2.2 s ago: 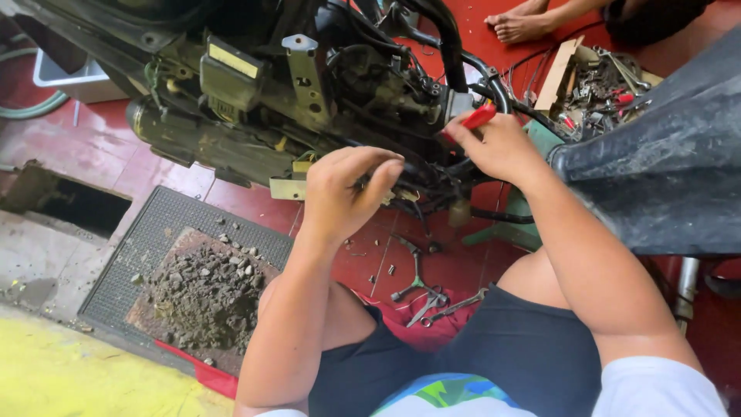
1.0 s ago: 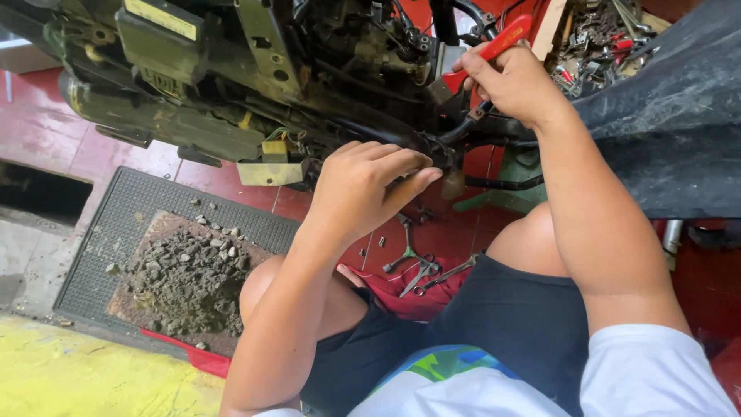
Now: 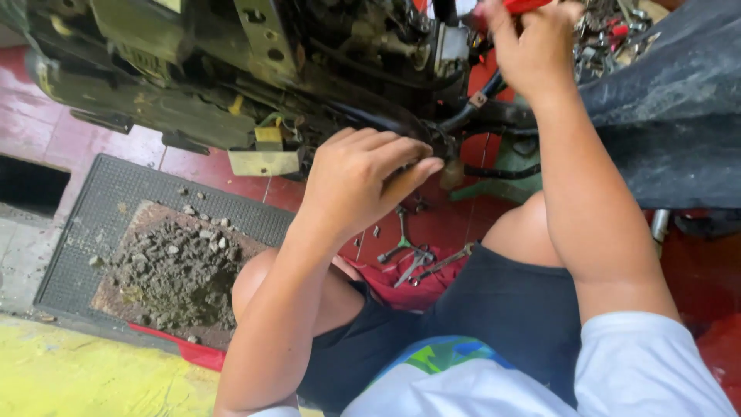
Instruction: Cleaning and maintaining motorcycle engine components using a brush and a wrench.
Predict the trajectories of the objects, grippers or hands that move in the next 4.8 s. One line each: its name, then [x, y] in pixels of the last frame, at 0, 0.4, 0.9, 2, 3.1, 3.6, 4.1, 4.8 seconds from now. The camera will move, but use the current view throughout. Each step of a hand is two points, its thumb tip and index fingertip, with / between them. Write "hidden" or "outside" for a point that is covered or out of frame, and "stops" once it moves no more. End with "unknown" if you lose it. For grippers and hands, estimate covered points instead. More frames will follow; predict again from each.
red-handled paintbrush: [483, 14] [472, 27] [449, 50] [404, 23] outside [369, 4] [372, 7] [361, 33]
left hand: [437, 160]/[423, 153] [436, 160]/[424, 152] [437, 167]/[426, 158] [453, 211]/[449, 181] [471, 225]/[462, 224] [448, 185]/[441, 173] [397, 228]/[392, 214] [357, 263]/[348, 248]

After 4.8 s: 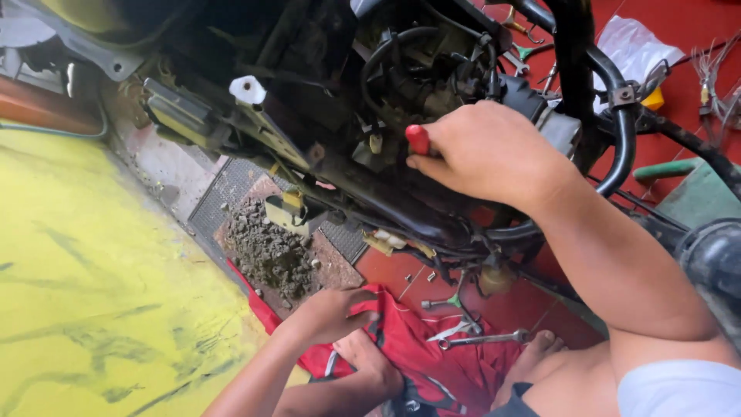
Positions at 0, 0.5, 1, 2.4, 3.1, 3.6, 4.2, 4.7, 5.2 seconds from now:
red-handled paintbrush: [418, 141] [418, 169] [384, 124] [425, 73] [469, 61] [453, 72] [439, 84] [437, 54] [442, 73]
left hand: [368, 322]/[371, 301] [405, 342]/[412, 315] [373, 343]/[382, 307] [395, 340]/[409, 328] [393, 351]/[412, 330] [396, 332]/[404, 313] [392, 323]/[396, 307] [387, 327]/[392, 311] [388, 333]/[394, 316]
right hand: [419, 163]/[436, 158] [410, 169]/[414, 164] [379, 138]/[370, 124] [411, 89]/[414, 82] [447, 83]/[459, 80] [437, 98]/[443, 93] [423, 110]/[434, 102] [417, 91]/[427, 85] [426, 98]/[429, 92]

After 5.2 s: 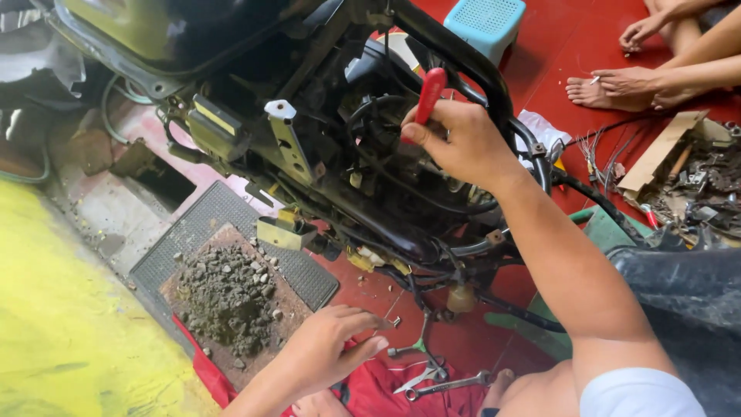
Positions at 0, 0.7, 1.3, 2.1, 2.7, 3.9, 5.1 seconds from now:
red-handled paintbrush: [421, 114] [434, 94] [440, 84] [440, 79] [442, 90] [396, 134] [405, 120]
left hand: [379, 346]/[384, 330] [376, 342]/[378, 326] [373, 346]/[377, 330] [365, 366]/[368, 332] [359, 365]/[364, 331] [359, 359]/[365, 325] [359, 359]/[365, 324]
right hand: [409, 132]/[411, 128] [426, 102]/[430, 101] [427, 96]/[432, 91] [425, 88]/[432, 86] [426, 107]/[431, 100] [388, 142]/[389, 135] [398, 133]/[397, 126]

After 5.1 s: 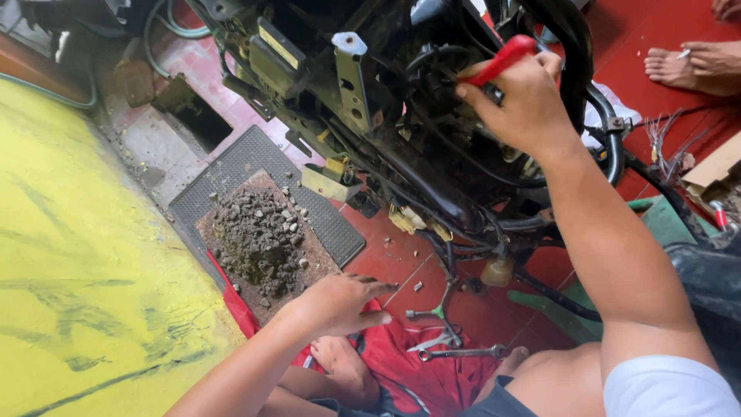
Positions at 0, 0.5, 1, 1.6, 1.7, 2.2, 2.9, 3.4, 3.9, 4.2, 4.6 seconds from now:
red-handled paintbrush: [475, 79] [487, 76] [488, 76] [586, 12] [573, 20] [610, 33] [557, 53] [492, 68] [420, 112] [424, 100] [449, 84]
left hand: [384, 318]/[393, 286] [382, 318]/[392, 284] [407, 313]/[414, 289] [480, 111]/[462, 101] [473, 102]/[458, 94] [467, 102]/[460, 102] [479, 122]/[466, 123] [490, 193]/[466, 186] [486, 205]/[469, 185] [486, 213]/[474, 188] [488, 214]/[474, 194]
right hand: [464, 93]/[465, 84] [468, 87]/[468, 84] [472, 79]/[474, 72] [582, 2]/[575, 11] [576, 5]/[574, 24] [586, 33]/[580, 32] [536, 54]/[535, 47] [455, 79]/[456, 60] [411, 116]/[408, 105] [418, 101]/[410, 89] [432, 83]/[423, 68]

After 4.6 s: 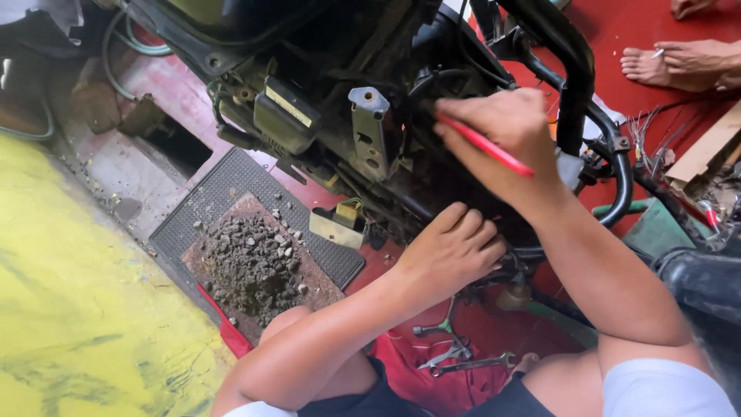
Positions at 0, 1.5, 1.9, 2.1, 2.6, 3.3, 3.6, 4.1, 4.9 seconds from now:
red-handled paintbrush: [463, 131] [589, 52] [550, 66] [554, 70] [559, 53] [545, 117] [528, 100] [525, 80] [521, 77]
left hand: [509, 263]/[490, 239] [503, 263]/[504, 235] [498, 260]/[497, 237] [494, 260]/[495, 240] [495, 255]/[499, 236] [501, 260]/[506, 236] [512, 264]/[499, 242] stops
right hand: [442, 129]/[433, 115] [565, 53]/[580, 46] [536, 66]/[542, 54] [534, 74]/[544, 61] [535, 56]/[543, 48] [524, 139]/[519, 111] [516, 123]/[510, 107] [511, 98]/[508, 80] [507, 102]/[505, 88]

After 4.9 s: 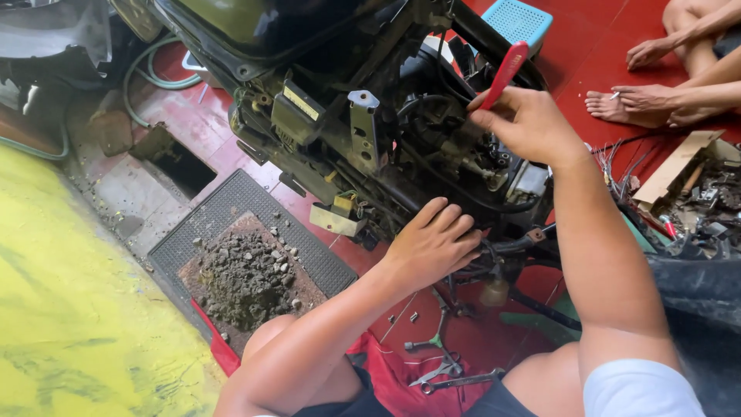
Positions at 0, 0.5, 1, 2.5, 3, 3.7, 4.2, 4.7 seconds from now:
red-handled paintbrush: [489, 100] [503, 96] [484, 117] [516, 101] [503, 117] [508, 116] [507, 107] [508, 101]
left hand: [482, 250]/[474, 231] [482, 252]/[475, 233] [483, 255]/[476, 235] [471, 264]/[468, 241] stops
right hand: [478, 119]/[477, 109] [492, 114]/[494, 105] [470, 133]/[476, 127] [503, 116]/[501, 113] [498, 127]/[496, 124] [503, 127]/[508, 120] [499, 111]/[513, 106] [503, 108]/[514, 97]

